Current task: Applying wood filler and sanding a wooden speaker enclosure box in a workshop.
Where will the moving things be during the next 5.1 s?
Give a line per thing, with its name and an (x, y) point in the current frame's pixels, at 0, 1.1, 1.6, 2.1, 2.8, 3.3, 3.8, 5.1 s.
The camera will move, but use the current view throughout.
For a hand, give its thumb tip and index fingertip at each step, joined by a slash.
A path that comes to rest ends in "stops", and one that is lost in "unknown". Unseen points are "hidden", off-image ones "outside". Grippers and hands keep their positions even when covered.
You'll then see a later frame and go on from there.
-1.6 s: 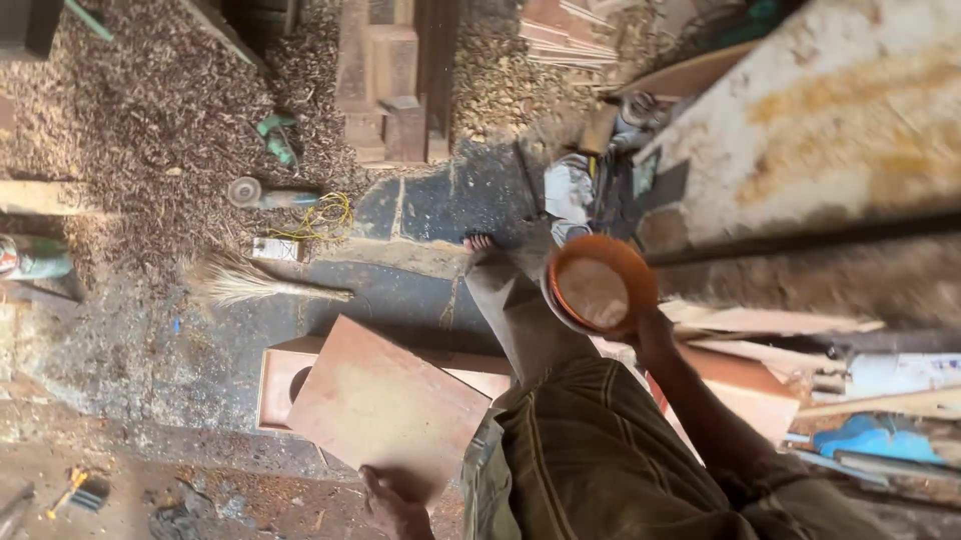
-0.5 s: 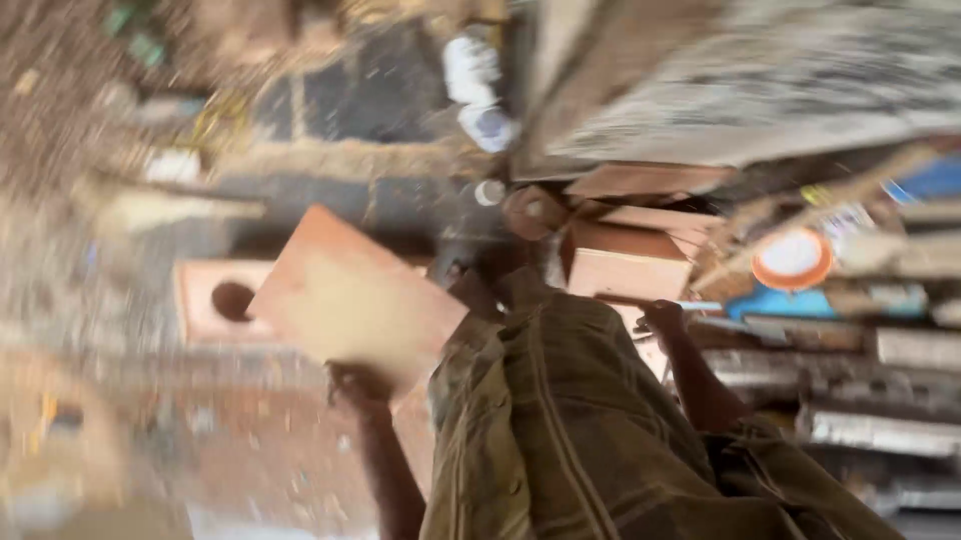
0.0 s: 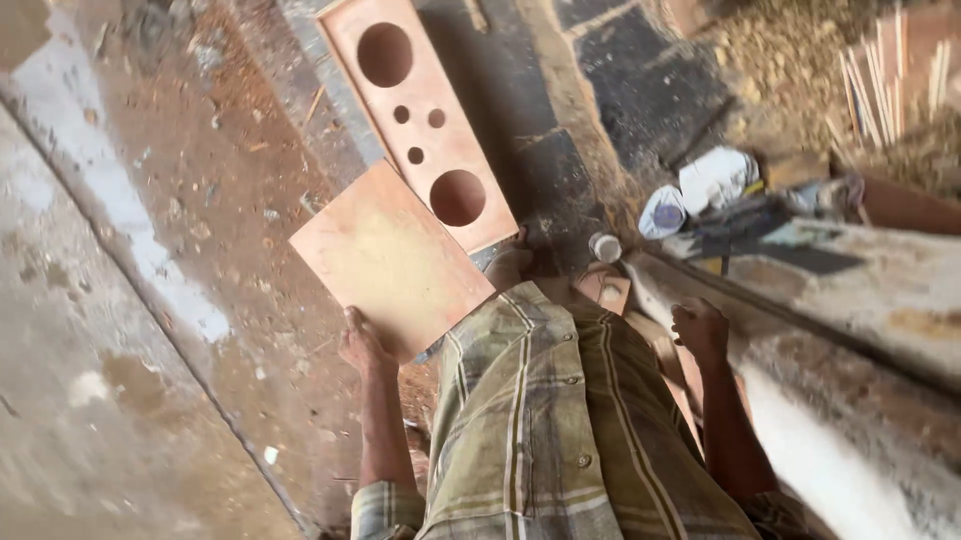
rectangular plywood mixing board: (390, 261) (398, 255) (435, 261) (447, 213) (476, 212) (487, 187) (467, 177) (475, 193)
wooden speaker box with round holes: (420, 123) (420, 123) (420, 123) (420, 123) (361, 295) (326, 224) (275, 121) (275, 121)
left hand: (351, 310)/(364, 323) (385, 331)/(387, 330) unknown
right hand: (673, 309)/(678, 303) (523, 289)/(493, 265) (562, 277)/(519, 261) (540, 202)/(506, 203) (515, 194)/(507, 202) (527, 193)/(514, 202) (577, 260)/(576, 272) (514, 198)/(517, 210)

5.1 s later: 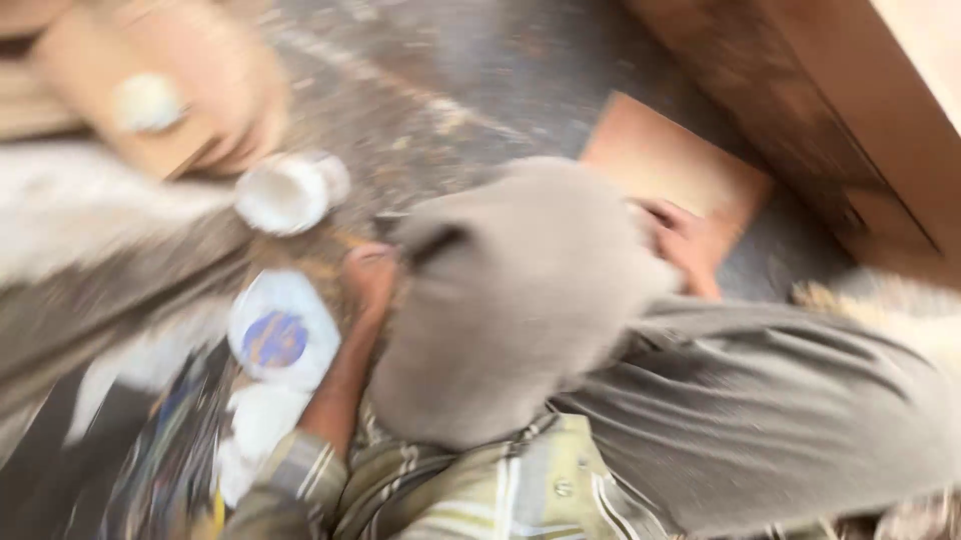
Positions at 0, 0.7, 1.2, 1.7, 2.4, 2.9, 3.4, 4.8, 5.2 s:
rectangular plywood mixing board: (676, 183) (734, 248) stops
white filler jar: (290, 192) (290, 192) (290, 192) (373, 194) hidden hidden hidden hidden outside
small metal scraper blade: (390, 228) (632, 228) (895, 258) outside outside outside outside outside outside
left hand: (411, 248)/(404, 252) (642, 259)/(619, 259) (432, 264)/(382, 251) (440, 197)/(314, 140) unknown
right hand: (618, 229)/(604, 215) (674, 264)/(663, 257) outside/(952, 307) outside unknown

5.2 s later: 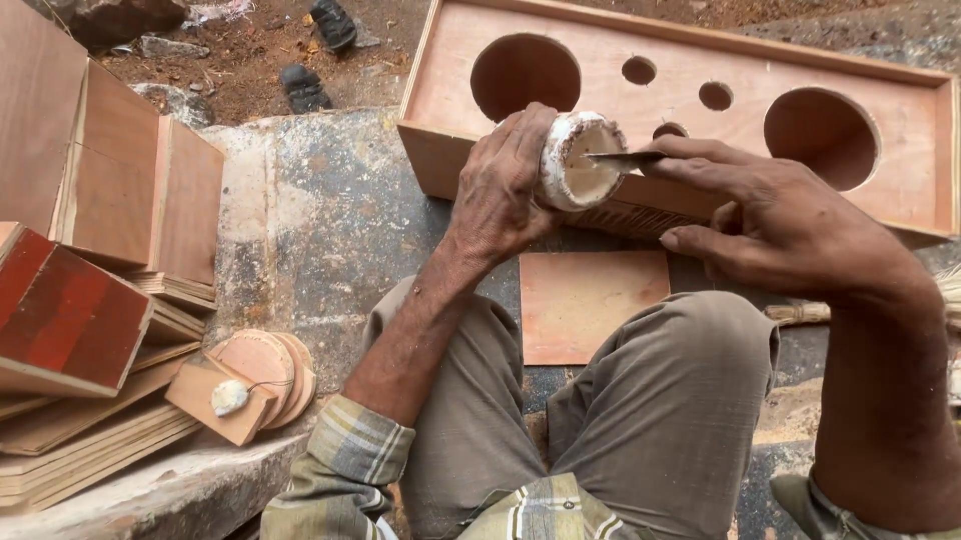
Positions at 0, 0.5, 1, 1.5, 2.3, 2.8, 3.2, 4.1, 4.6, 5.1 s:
white filler jar: (571, 159) (582, 153) (574, 157) (570, 154) (569, 168) (470, 281) (385, 293) (404, 272) stops
small metal scraper blade: (622, 159) (605, 182) (610, 192) (630, 183) (659, 212) (657, 370) (626, 362) (624, 362) (619, 368) (626, 354)
left hand: (573, 203)/(554, 109) (591, 209)/(575, 115) (582, 206)/(569, 116) (589, 189)/(583, 121) (567, 183)/(568, 119) (494, 304)/(469, 259) (424, 304)/(360, 296) (475, 284)/(454, 246) stops
right hand: (670, 247)/(655, 170) (613, 232)/(610, 198) (659, 256)/(629, 195) (641, 232)/(640, 199) (684, 235)/(684, 201) (675, 370)/(675, 359) (641, 376)/(641, 364) (632, 373)/(626, 364) (628, 361)/(611, 356) (638, 362)/(634, 361)

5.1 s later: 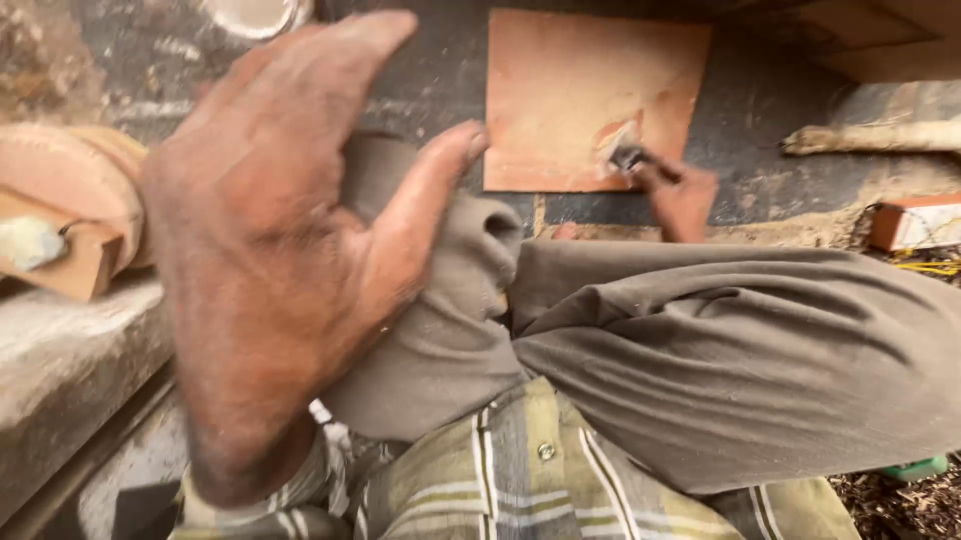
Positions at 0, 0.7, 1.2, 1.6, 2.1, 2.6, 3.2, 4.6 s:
white filler jar: (258, 15) (258, 15) (258, 15) (258, 15) (258, 15) (258, 15) (449, 5) (721, 49)
small metal scraper blade: (628, 158) (620, 168) (643, 132) (630, 168) (621, 155) (640, 181) (709, 59) (714, 60)
left hand: (447, 164)/(376, 56) (441, 176)/(359, 76) (426, 180)/(352, 83) (417, 191)/(344, 96) (336, 144)/(289, 66) (314, 97)/(157, 9) (471, 76)/outside (590, 54)/outside
right hand: (640, 172)/(635, 168) (630, 167)/(622, 171) (627, 155)/(615, 148) (631, 179)/(620, 170) (631, 163)/(627, 147) (664, 186)/(661, 175) (751, 95)/(757, 84) (652, 211)/(686, 50)

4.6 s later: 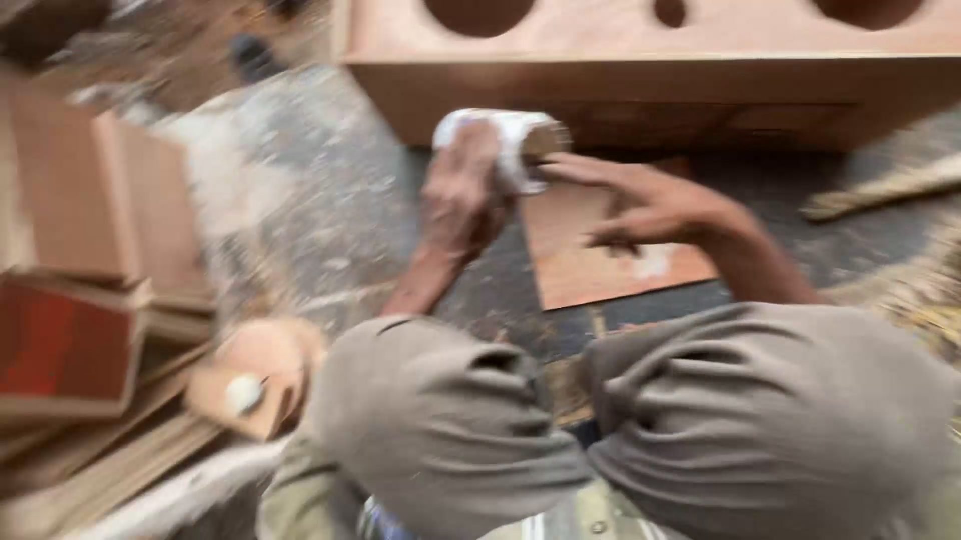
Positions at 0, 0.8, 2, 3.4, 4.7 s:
white filler jar: (503, 150) (508, 200) (359, 250) stops
small metal scraper blade: (541, 160) (545, 201) (612, 262) (596, 251) (592, 262)
left hand: (492, 182)/(485, 138) (504, 227)/(504, 172) (460, 297)/(413, 274) (545, 326)/(524, 271) (542, 332)/(519, 276)
right hand: (561, 241)/(528, 163) (585, 262)/(561, 211) (624, 262)/(615, 259) (605, 260)/(596, 263) (605, 264)/(601, 270)

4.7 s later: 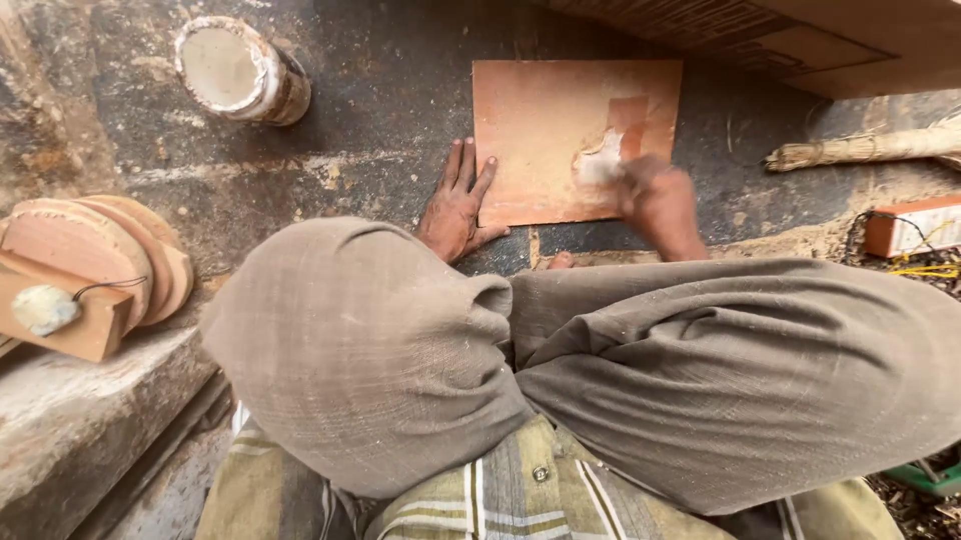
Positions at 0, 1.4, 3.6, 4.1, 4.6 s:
rectangular plywood mixing board: (574, 141) (574, 141) outside outside outside
wooden speaker box with round holes: (781, 37) (781, 37) (781, 37) (781, 37) outside
small metal scraper blade: (604, 171) (610, 192) hidden hidden hidden
left hand: (511, 236)/(496, 156) (504, 234)/(491, 154) outside (43, 154)/(60, 157) (589, 55)/outside
right hand: (619, 178)/(612, 184) (622, 200)/(610, 189) unknown

